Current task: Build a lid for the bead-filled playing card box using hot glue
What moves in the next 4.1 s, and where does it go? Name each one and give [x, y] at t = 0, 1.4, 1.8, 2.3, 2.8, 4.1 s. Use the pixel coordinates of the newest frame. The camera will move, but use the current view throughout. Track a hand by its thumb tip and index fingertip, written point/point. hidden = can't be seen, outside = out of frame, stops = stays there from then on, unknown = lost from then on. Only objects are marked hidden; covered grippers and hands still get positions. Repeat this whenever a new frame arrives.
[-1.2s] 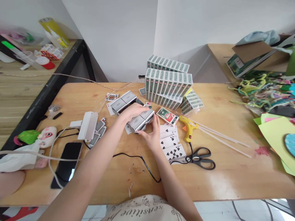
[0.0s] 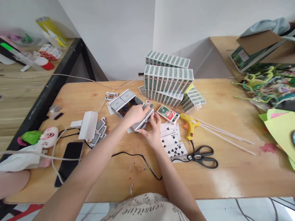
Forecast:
right hand: [137, 131]/[152, 112] [145, 125]/[153, 112] [145, 126]/[153, 112] [146, 126]/[153, 113] [148, 124]/[154, 113] [149, 124]/[154, 113]

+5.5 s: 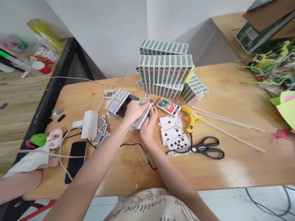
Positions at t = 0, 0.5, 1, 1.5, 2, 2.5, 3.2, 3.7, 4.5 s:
left hand: [149, 102]/[144, 110] [150, 103]/[144, 109] [149, 103]/[143, 108] [148, 104]/[141, 103] [149, 104]/[140, 103] [149, 104]/[141, 103] stops

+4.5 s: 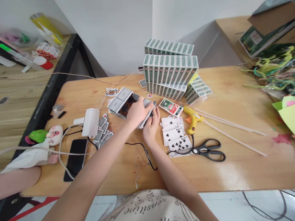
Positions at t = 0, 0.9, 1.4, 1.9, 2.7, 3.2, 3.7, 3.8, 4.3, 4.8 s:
left hand: [152, 103]/[145, 104] [152, 103]/[144, 104] [152, 104]/[143, 103] [150, 102]/[144, 103] [152, 104]/[144, 103] [151, 105]/[145, 104] [148, 113]/[151, 106] stops

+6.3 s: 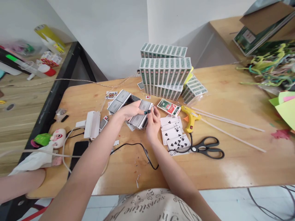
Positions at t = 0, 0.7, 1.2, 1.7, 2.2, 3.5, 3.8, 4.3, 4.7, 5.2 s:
left hand: [147, 115]/[148, 107] [147, 115]/[148, 107] [146, 115]/[150, 106] [146, 115]/[149, 107] [146, 115]/[149, 106] [146, 115]/[149, 106] [146, 115]/[149, 107] [143, 120]/[146, 116] [142, 121]/[144, 117] [144, 121]/[147, 115]

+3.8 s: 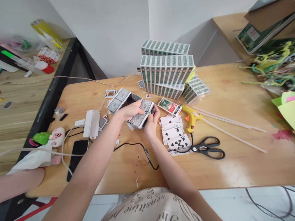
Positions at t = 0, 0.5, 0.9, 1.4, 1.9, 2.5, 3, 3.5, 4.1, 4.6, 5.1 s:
left hand: [146, 115]/[149, 106] [143, 120]/[146, 115] [143, 120]/[145, 117] [144, 121]/[148, 115] [144, 121]/[147, 115] [145, 120]/[148, 114] [143, 120]/[146, 114] [143, 120]/[147, 113] [143, 120]/[147, 113] [143, 120]/[145, 114] [142, 122]/[141, 118]
right hand: [151, 113]/[155, 105] [153, 116]/[155, 106] [149, 129]/[148, 119] [143, 133]/[146, 118] [140, 137]/[144, 119] [138, 138]/[145, 120] [143, 134]/[145, 117] [144, 134]/[145, 117] [147, 134]/[147, 119] [145, 135]/[146, 118] [140, 142]/[141, 124]

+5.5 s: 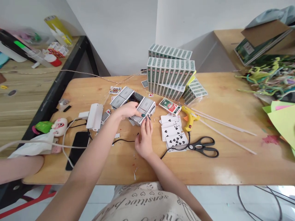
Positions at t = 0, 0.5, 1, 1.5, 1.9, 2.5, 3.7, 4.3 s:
bead-filled playing card box: [133, 106] [133, 106] [133, 106] [133, 106] [135, 107] [141, 102] [140, 110] [135, 115]
left hand: [144, 118]/[146, 112] [144, 118]/[147, 111] [143, 118]/[146, 111] [143, 117]/[146, 112] [144, 114]/[145, 109] [131, 88]/[141, 97] [142, 108]/[144, 102] [145, 106]/[148, 104]
right hand: [141, 137]/[144, 119] [145, 137]/[146, 120] [145, 136]/[141, 122] [149, 135]/[141, 124] [150, 131]/[156, 116] [150, 125]/[156, 105] [160, 109]/[170, 97] [152, 115]/[163, 103]

